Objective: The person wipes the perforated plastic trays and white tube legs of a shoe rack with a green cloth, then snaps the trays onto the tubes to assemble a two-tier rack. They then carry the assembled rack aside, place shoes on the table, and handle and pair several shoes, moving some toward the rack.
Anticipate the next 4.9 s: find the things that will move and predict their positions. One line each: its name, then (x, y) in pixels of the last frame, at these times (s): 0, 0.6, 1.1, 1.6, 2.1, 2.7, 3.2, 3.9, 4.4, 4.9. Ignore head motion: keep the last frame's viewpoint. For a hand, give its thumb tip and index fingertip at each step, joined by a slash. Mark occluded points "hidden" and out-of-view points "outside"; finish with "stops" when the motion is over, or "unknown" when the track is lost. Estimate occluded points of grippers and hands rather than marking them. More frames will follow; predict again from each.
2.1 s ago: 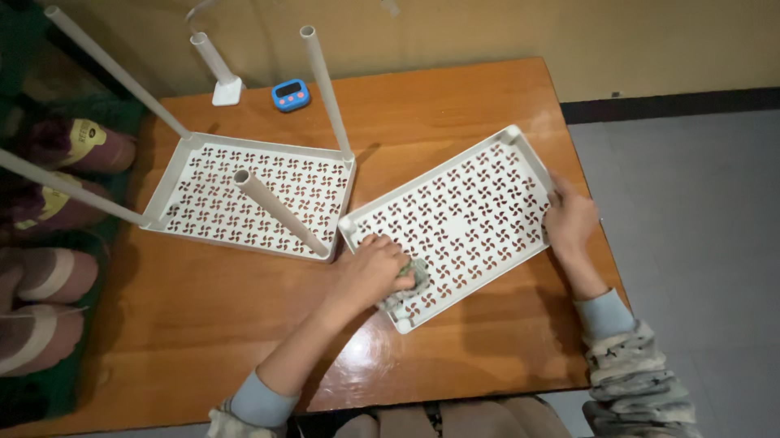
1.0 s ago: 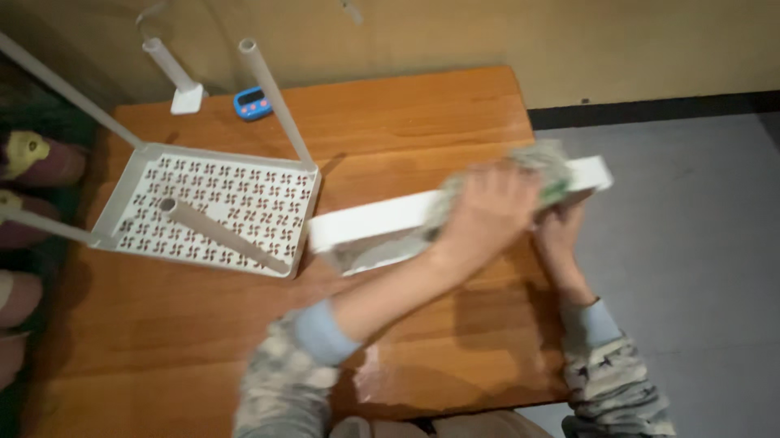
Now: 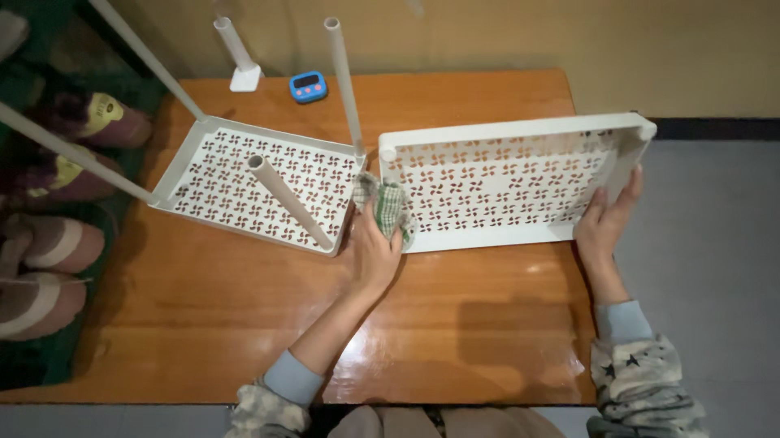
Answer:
white perforated plastic tray: (506, 185) (501, 163) (533, 14) (154, 28) (167, 56) (103, 62) (125, 64) (88, 74) (83, 74) (117, 74)
green checked cloth: (384, 207) (489, 229) (356, 315) stops
left hand: (396, 230)/(370, 200) (480, 241)/(488, 228) (473, 243)/(503, 217) (277, 197)/(241, 165) (262, 192)/(223, 162) (272, 177)/(228, 158) (270, 177)/(224, 157) (269, 181)/(213, 149) (270, 190)/(234, 151) (282, 192)/(256, 154)
right hand: (601, 192)/(636, 168) (599, 201)/(634, 167) (642, 117)/(686, 86) (352, 148)/(407, 61) (315, 209)/(335, 161) (320, 25)/outside (317, 38)/outside (316, 44)/outside (302, 92)/outside (300, 187)/(294, 134)

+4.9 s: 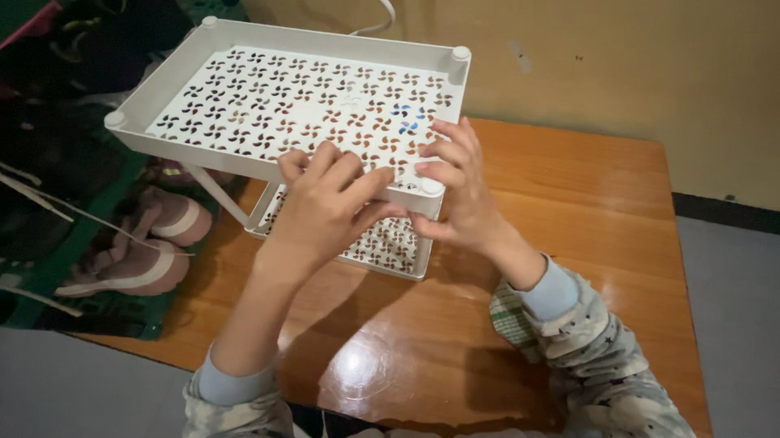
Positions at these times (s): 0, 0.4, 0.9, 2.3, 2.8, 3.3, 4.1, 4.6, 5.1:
white perforated plastic tray: (302, 109) (332, 107) (485, 123) (485, 108) (488, 112) (449, 112) (472, 93) (512, 44) (476, 49)
white tray with four tube legs: (368, 240) (316, 219) (462, 247) (426, 249) (449, 256) (402, 193) (452, 208) (476, 223) (476, 231)
left hand: (403, 213)/(389, 179) (435, 211)/(432, 164) (382, 240)/(396, 224) (417, 224)/(410, 174) (432, 219)/(443, 191) (495, 239)/(513, 209) (372, 182)/(329, 160) (371, 189)/(371, 195) (369, 210)/(368, 223)
right hand: (408, 211)/(420, 167) (445, 212)/(471, 166) (557, 174)/(583, 137) (413, 215)/(411, 181) (452, 240)/(452, 211) (495, 252)/(517, 228) (494, 276)/(500, 266) (613, 196)/(594, 208) (602, 187)/(590, 207)

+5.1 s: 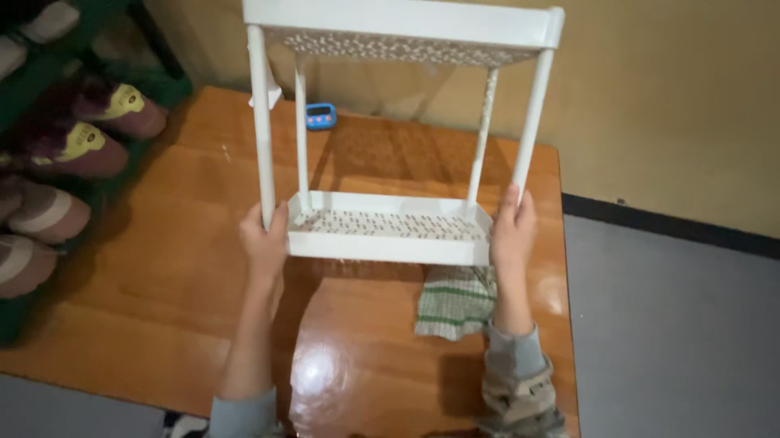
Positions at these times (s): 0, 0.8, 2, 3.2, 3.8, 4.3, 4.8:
white perforated plastic tray: (402, 30) (467, 36) (425, 63) (364, 142) (446, 143) outside hidden
white tray with four tube legs: (390, 227) (403, 200) (348, 255) (316, 294) (324, 327) outside hidden
left hand: (283, 202)/(282, 215) (304, 192)/(306, 199) (241, 192)/(240, 168) (232, 219)/(218, 218) (253, 214)/(254, 221) (533, 432)/(498, 378) unknown
right hand: (513, 186)/(502, 205) (528, 185)/(517, 202) (492, 242)/(484, 257) (445, 260)/(451, 276) (494, 347)/(493, 349) unknown

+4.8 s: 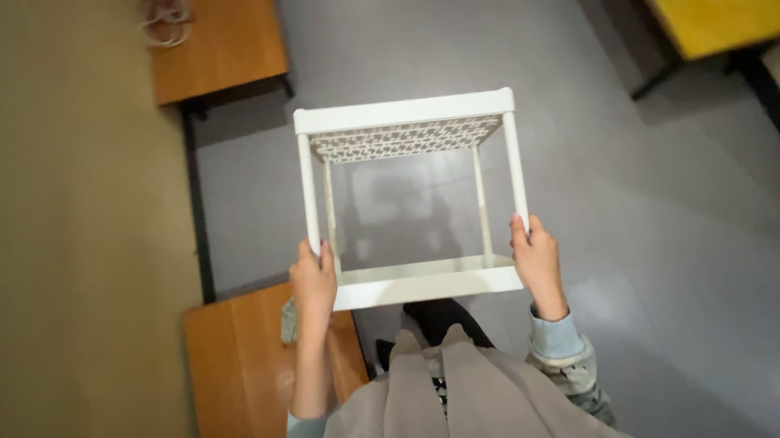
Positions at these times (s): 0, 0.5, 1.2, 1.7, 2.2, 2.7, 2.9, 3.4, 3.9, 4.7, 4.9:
white perforated plastic tray: (405, 125) (511, 95) (595, 53) outside (610, 3) (625, 60) (634, 76) (632, 94) (628, 99) (625, 97) (618, 97)
white tray with four tube legs: (424, 281) (541, 183) (565, 73) outside outside outside hidden hidden hidden hidden hidden
left hand: (324, 241)/(320, 243) (437, 155)/(429, 157) (484, 66)/(478, 70) outside outside (639, 13)/(646, 6) (650, 26)/(655, 22) (658, 42)/(666, 38) (630, 19)/(626, 21) (624, 21)/(621, 22) (621, 22)/(617, 22)
right hand: (515, 216)/(514, 233) (618, 180)/(609, 198) (648, 128)/(631, 144) (696, 68)/(680, 75) (684, 64)/(671, 70) (678, 55)/(697, 59) (671, 75)/(696, 76) (685, 79)/(707, 83) (700, 68)/(730, 66) (696, 76)/(725, 71) (691, 74)/(719, 70)

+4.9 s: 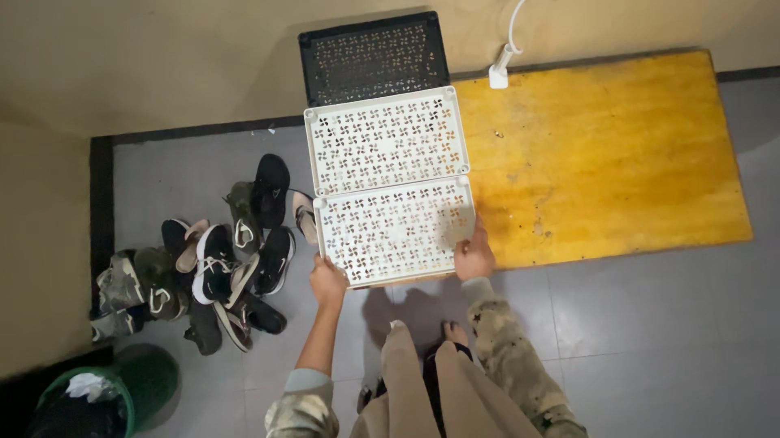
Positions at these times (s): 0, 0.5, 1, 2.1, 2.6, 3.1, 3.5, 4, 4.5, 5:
white perforated plastic tray: (395, 231) (436, 204) (436, 204) (436, 204) hidden hidden hidden hidden hidden hidden
left hand: (328, 255)/(324, 251) (544, 353)/(544, 329) outside outside outside outside outside outside outside outside
right hand: (464, 240)/(479, 214) (510, 206)/(535, 180) (545, 142)/(523, 137) outside outside outside outside outside outside outside

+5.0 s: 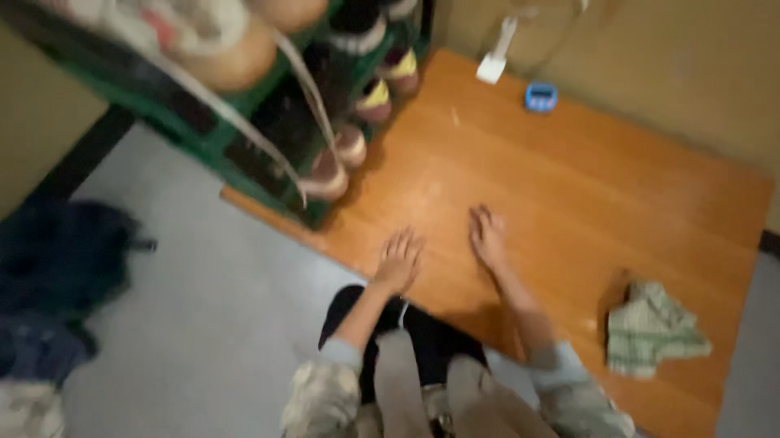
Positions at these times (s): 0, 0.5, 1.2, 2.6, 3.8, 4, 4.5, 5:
white sneaker with long loose laces: (183, 36) (183, 36) outside (516, 293) (645, 242) (654, 244) (688, 276) (688, 276)
white sneaker: (286, 10) (286, 10) outside (572, 266) (694, 265) (691, 260) (700, 270) (746, 306)
left hand: (419, 259)/(420, 235) (428, 275)/(431, 262) outside (518, 275)/(515, 276) (623, 284)/(618, 269) (613, 277)/(608, 266) (572, 276)/(583, 241) (482, 208)/(487, 189)
right hand: (470, 215)/(472, 198) (418, 225)/(415, 211) outside (583, 311)/(598, 319) (662, 291)/(675, 297) (661, 289)/(680, 293) (673, 289)/(699, 295) (686, 243)/(741, 241)

